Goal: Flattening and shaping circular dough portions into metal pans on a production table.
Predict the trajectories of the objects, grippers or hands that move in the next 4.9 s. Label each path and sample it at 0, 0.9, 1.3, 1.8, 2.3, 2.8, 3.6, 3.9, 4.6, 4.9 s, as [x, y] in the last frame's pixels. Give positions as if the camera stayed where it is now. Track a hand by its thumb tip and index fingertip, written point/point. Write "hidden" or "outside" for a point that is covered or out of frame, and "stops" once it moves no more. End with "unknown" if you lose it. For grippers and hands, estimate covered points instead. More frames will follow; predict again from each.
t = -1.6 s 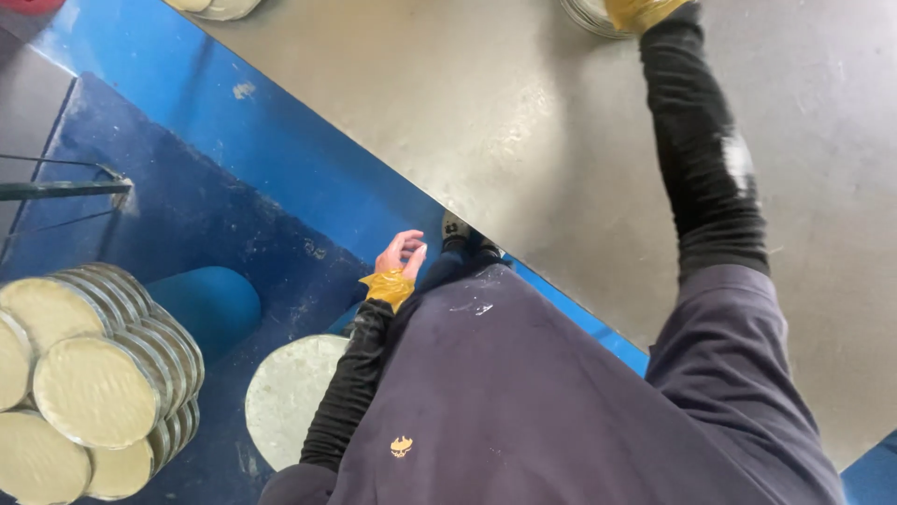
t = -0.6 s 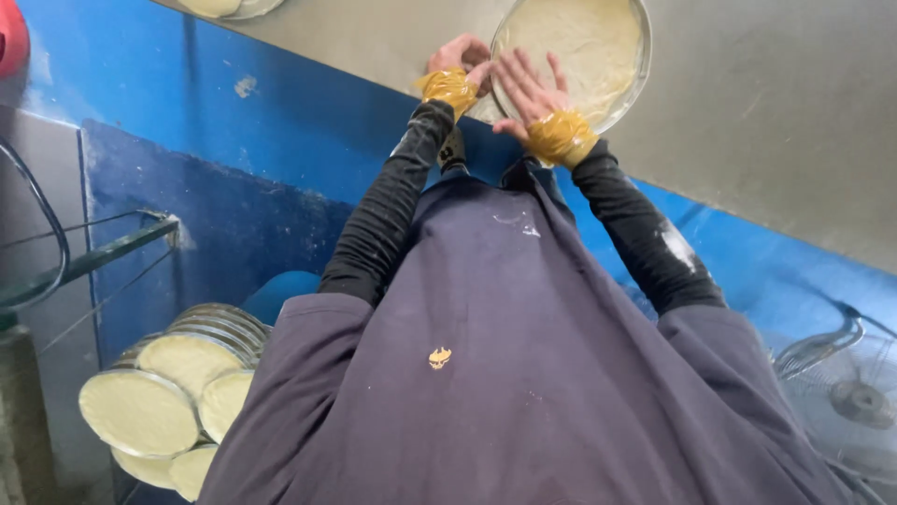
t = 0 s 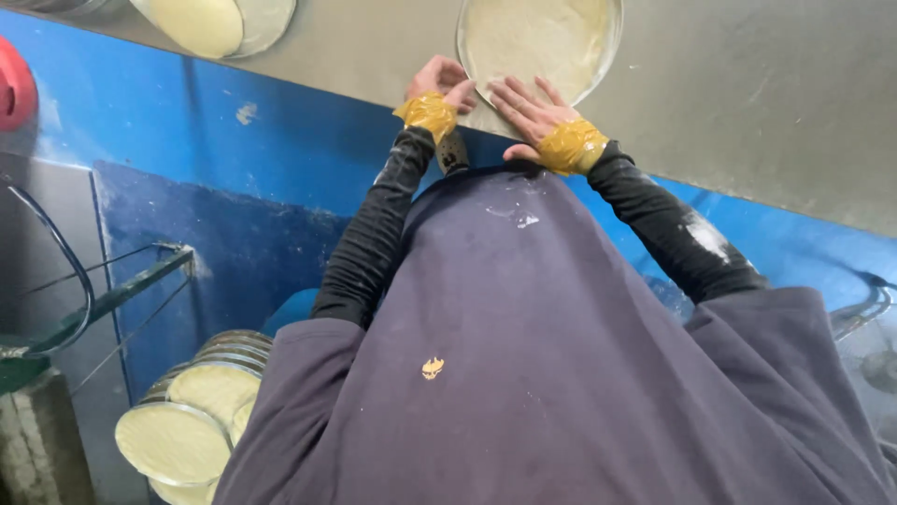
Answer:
round metal pan with flattened dough: [540, 39] [555, 49] [555, 61] [551, 68] [550, 66] [554, 63] [547, 68] [552, 69] [549, 67] [541, 73]
left hand: [471, 82]/[461, 72] [478, 86]/[468, 58] [477, 83]/[468, 59] [479, 86]/[470, 59] [475, 90]/[469, 55] [476, 85]/[469, 53] [468, 76]/[461, 56] [467, 76]/[458, 51] [465, 84]/[460, 49] [467, 75]/[455, 56]
right hand: [499, 158]/[490, 93] [478, 120]/[474, 52] [493, 151]/[480, 90] [495, 156]/[482, 94] [471, 126]/[476, 55] [484, 136]/[478, 73] [474, 124]/[471, 62] [470, 108]/[471, 50] [474, 109]/[470, 58] [482, 130]/[473, 78]

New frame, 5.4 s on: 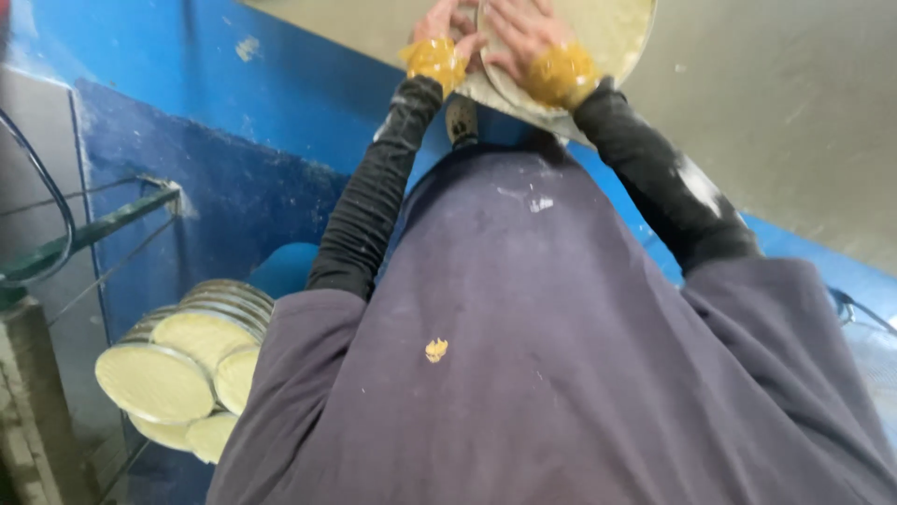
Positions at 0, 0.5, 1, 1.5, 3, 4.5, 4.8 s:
round metal pan with flattened dough: [572, 39] [571, 40] [574, 32] [570, 42] [549, 53] [551, 53] [545, 48]
right hand: [488, 74]/[483, 23] [483, 29]/outside [491, 54]/[494, 3] [497, 89]/[488, 35] [549, 26]/[557, 18] [622, 32]/[619, 48] [620, 29]/[615, 48]

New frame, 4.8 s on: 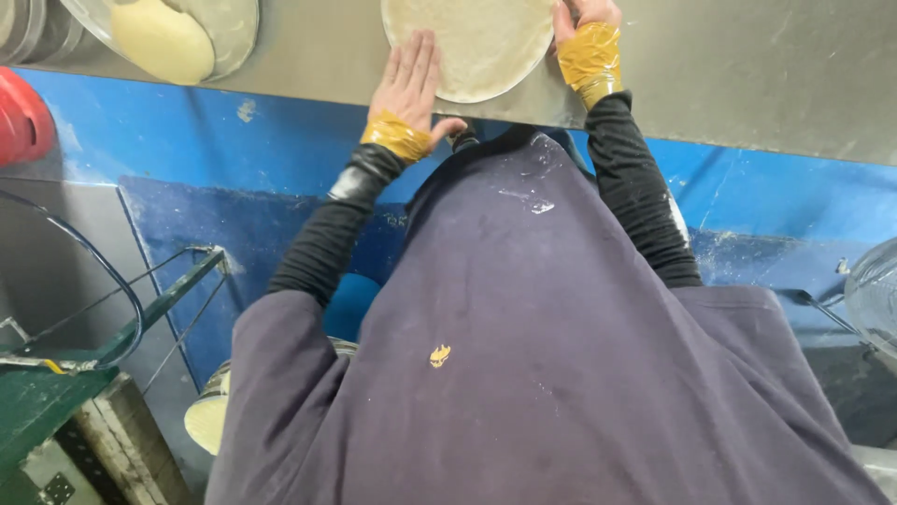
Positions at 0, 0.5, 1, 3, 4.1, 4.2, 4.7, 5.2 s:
round metal pan with flattened dough: [471, 38] [473, 34] [493, 29] outside stops
left hand: [464, 114]/[432, 32] [518, 102]/[496, 25] [533, 82]/[520, 9] outside [457, 49]/[450, 43] [458, 51]/[451, 44] [454, 63]/[446, 56] [458, 63]/[447, 54]
right hand: outside/[557, 17] [559, 6]/[560, 12] [573, 4]/[572, 14] [621, 80]/[619, 68] [455, 107]/[457, 50] [456, 92]/[460, 30] [465, 137]/[455, 72] [455, 113]/[454, 50]

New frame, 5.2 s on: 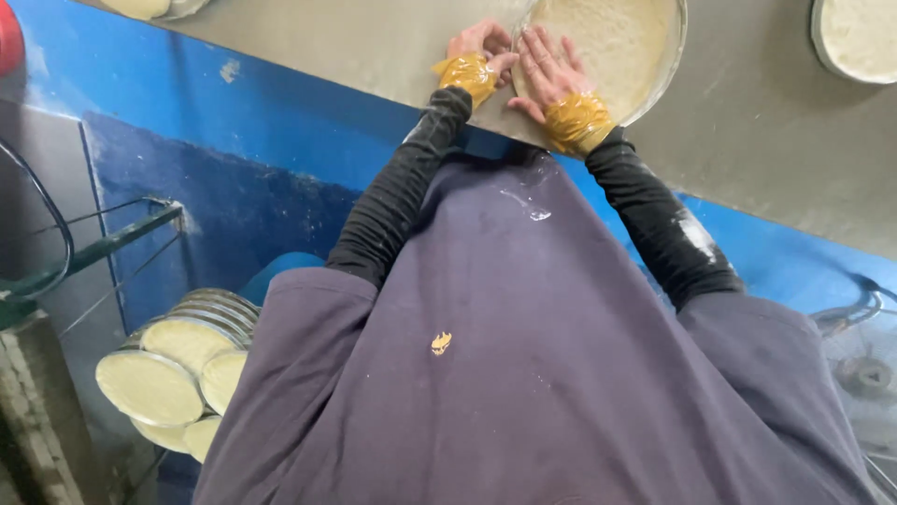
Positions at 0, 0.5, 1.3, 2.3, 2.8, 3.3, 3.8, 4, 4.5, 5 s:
round metal pan with flattened dough: [603, 53] [599, 44] [594, 58] [588, 61] stops
left hand: [513, 58]/[505, 46] [517, 47]/[502, 32] [504, 55]/[499, 39] [497, 59]/[492, 42] [498, 54]/[493, 40] [501, 56]/[494, 42] [500, 46]/[492, 35] [503, 46]/[496, 33] [496, 39]/[490, 31] [500, 45]/[493, 38]
right hand: [507, 105]/[520, 42] [510, 56]/[531, 2] [510, 82]/[519, 28] [509, 72]/[515, 27] [507, 125]/[504, 75] [501, 94]/[508, 37] [495, 109]/[504, 55] [501, 83]/[512, 29] [499, 136]/[507, 66] [496, 104]/[507, 34]

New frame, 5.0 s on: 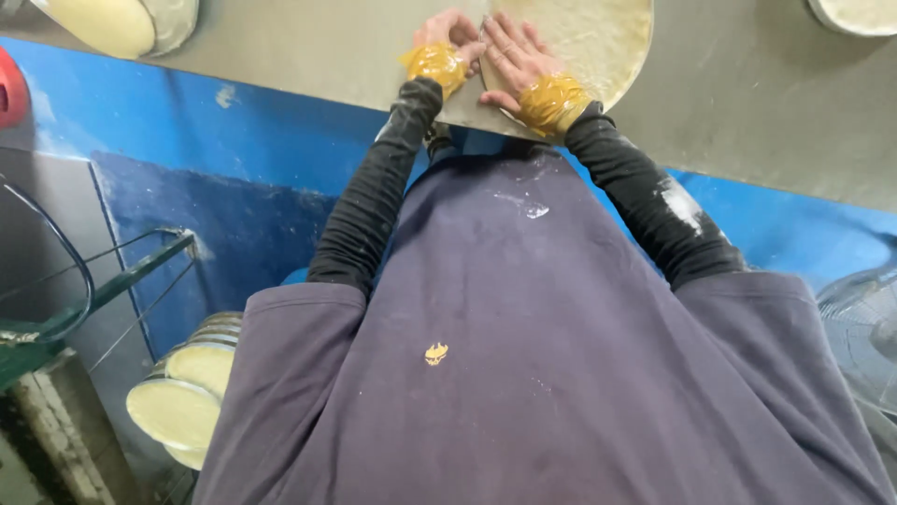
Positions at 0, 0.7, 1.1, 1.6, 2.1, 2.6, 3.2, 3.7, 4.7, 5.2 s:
round metal pan with flattened dough: [568, 49] [566, 62] [564, 46] [566, 57] [567, 43] [562, 41] [563, 44] [564, 54] [553, 58] [547, 60]
left hand: [481, 44]/[473, 39] [479, 52]/[471, 48] [477, 52]/[468, 51] [480, 50]/[473, 43] [480, 46]/[473, 37] [476, 44]/[468, 44] [478, 56]/[471, 51] [474, 50]/[470, 42] [587, 101]/[589, 14] [602, 82]/[613, 20]
right hand: [479, 103]/[483, 33] [482, 97]/[484, 42] [485, 102]/[479, 60] [498, 64]/[489, 27] [509, 20]/outside [480, 112]/[478, 37] [482, 122]/[483, 71] [475, 80]/[494, 10] [626, 69]/[639, 34] [628, 64]/[641, 25]

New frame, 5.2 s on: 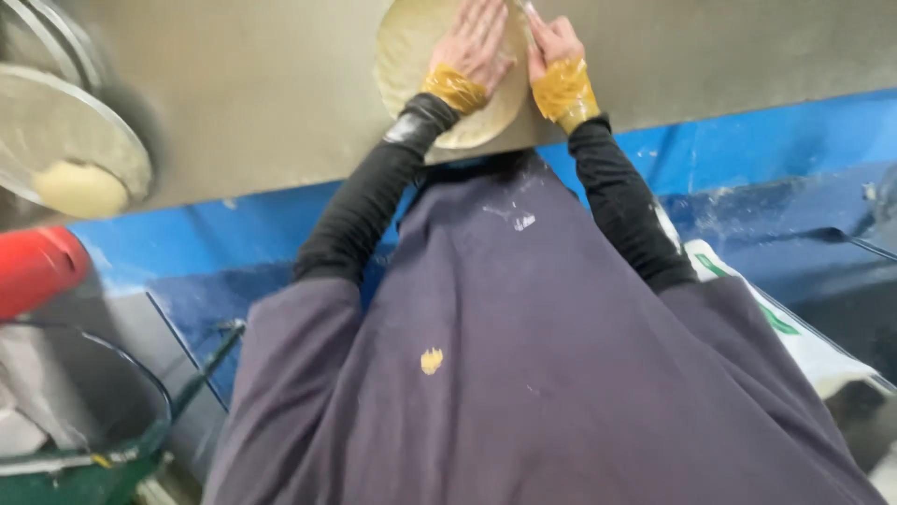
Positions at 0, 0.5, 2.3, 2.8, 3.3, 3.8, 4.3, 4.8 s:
round metal pan with flattened dough: [453, 67] [452, 64] outside stops
round metal pan with flattened dough: hidden hidden hidden [445, 32] [463, 37] [460, 30] [460, 51] [468, 48]
left hand: [518, 63]/[507, 3] [515, 86]/[512, 24] outside [366, 80]/[351, 71] [385, 45]/[375, 34] [388, 50]/[374, 39] [387, 63]/[377, 59] [392, 65]/[378, 52]
right hand: [538, 37]/outside [529, 34]/[530, 11] [629, 76]/[632, 60] [484, 72]/[497, 21] [413, 130]/[389, 67] [376, 78]/[378, 17] [396, 117]/[377, 62] [398, 96]/[391, 42]

